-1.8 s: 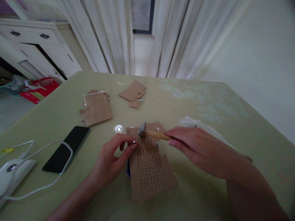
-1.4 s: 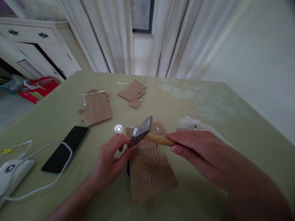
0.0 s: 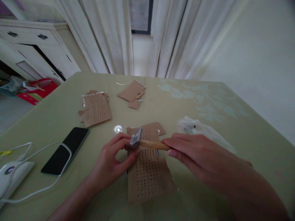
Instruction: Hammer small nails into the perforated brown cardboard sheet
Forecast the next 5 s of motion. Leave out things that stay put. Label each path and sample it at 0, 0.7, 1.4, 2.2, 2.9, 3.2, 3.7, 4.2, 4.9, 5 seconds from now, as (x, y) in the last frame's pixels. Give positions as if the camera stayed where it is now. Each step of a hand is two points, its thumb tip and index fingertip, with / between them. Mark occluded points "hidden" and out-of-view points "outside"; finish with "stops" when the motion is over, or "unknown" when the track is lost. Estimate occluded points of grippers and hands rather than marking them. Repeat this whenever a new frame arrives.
hammer with wooden handle: (157, 145) (155, 147) (160, 137) (164, 134) (165, 134) (166, 137) (165, 138) (165, 139) (163, 140) (164, 137)
small metal nail: hidden hidden (108, 149) (134, 136) (136, 142) stops
left hand: (135, 148)/(137, 148) (140, 152)/(139, 141) (112, 154)/(108, 159) (134, 139)/(135, 139) (135, 143)/(138, 144) (136, 143)/(139, 144) stops
right hand: (168, 151)/(161, 151) (164, 151)/(160, 154) (169, 142)/(164, 146) (175, 138)/(167, 140) (176, 140)/(167, 139) (176, 144)/(166, 139) (177, 144)/(166, 141) (177, 145)/(166, 141) (173, 146)/(164, 145) (174, 144)/(166, 145)

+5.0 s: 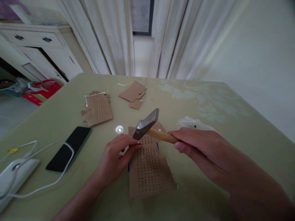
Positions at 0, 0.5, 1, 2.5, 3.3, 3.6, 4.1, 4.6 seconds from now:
hammer with wooden handle: (164, 136) (159, 144) (161, 141) (164, 135) (164, 135) (164, 135) (164, 135) (168, 132)
small metal nail: hidden hidden hidden (124, 132) (140, 141) stops
left hand: (137, 143)/(140, 146) (137, 145)/(140, 149) (143, 153)/(141, 145) (123, 133)/(124, 134) (138, 141)/(141, 142) stops
right hand: (173, 143)/(166, 144) (172, 150)/(165, 152) (170, 146)/(163, 148) (175, 140)/(167, 141) (174, 139)/(166, 139) (174, 140)/(166, 140) (174, 140)/(167, 140) (180, 138)/(171, 138)

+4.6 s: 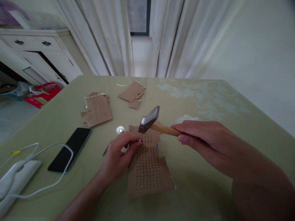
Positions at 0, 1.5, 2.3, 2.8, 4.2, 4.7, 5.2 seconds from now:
hammer with wooden handle: (166, 130) (161, 140) (159, 139) (162, 135) (171, 130) (170, 131) (173, 131)
small metal nail: (104, 153) (104, 153) (104, 153) (104, 153) (144, 138) stops
left hand: (139, 141)/(142, 142) (139, 143)/(142, 148) (143, 152)/(142, 141) (108, 150)/(105, 148) (142, 138)/(144, 139) (142, 140)/(145, 141) (142, 141)/(145, 142)
right hand: (177, 136)/(169, 136) (173, 146)/(165, 148) (169, 143)/(165, 147) (171, 140)/(165, 141) (181, 135)/(177, 139) (180, 136)/(174, 138) (185, 139)/(176, 139)

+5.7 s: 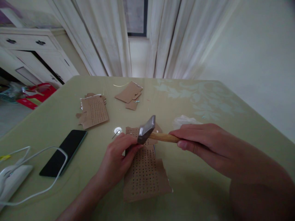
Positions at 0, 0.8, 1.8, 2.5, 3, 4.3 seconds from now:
hammer with wooden handle: (165, 138) (162, 141) (159, 145) (166, 133) (166, 133) (168, 132)
small metal nail: (114, 134) (114, 134) (114, 134) (114, 134) (115, 132) (145, 142)
left hand: (139, 143)/(142, 146) (138, 144)/(143, 146) (145, 152)/(143, 135) (114, 129)/(113, 129) (114, 130)/(115, 132) (142, 141)/(144, 142)
right hand: (177, 144)/(168, 144) (174, 148)/(164, 145) (169, 147)/(167, 152) (178, 138)/(174, 144) (176, 138)/(173, 143) (177, 137)/(175, 142)

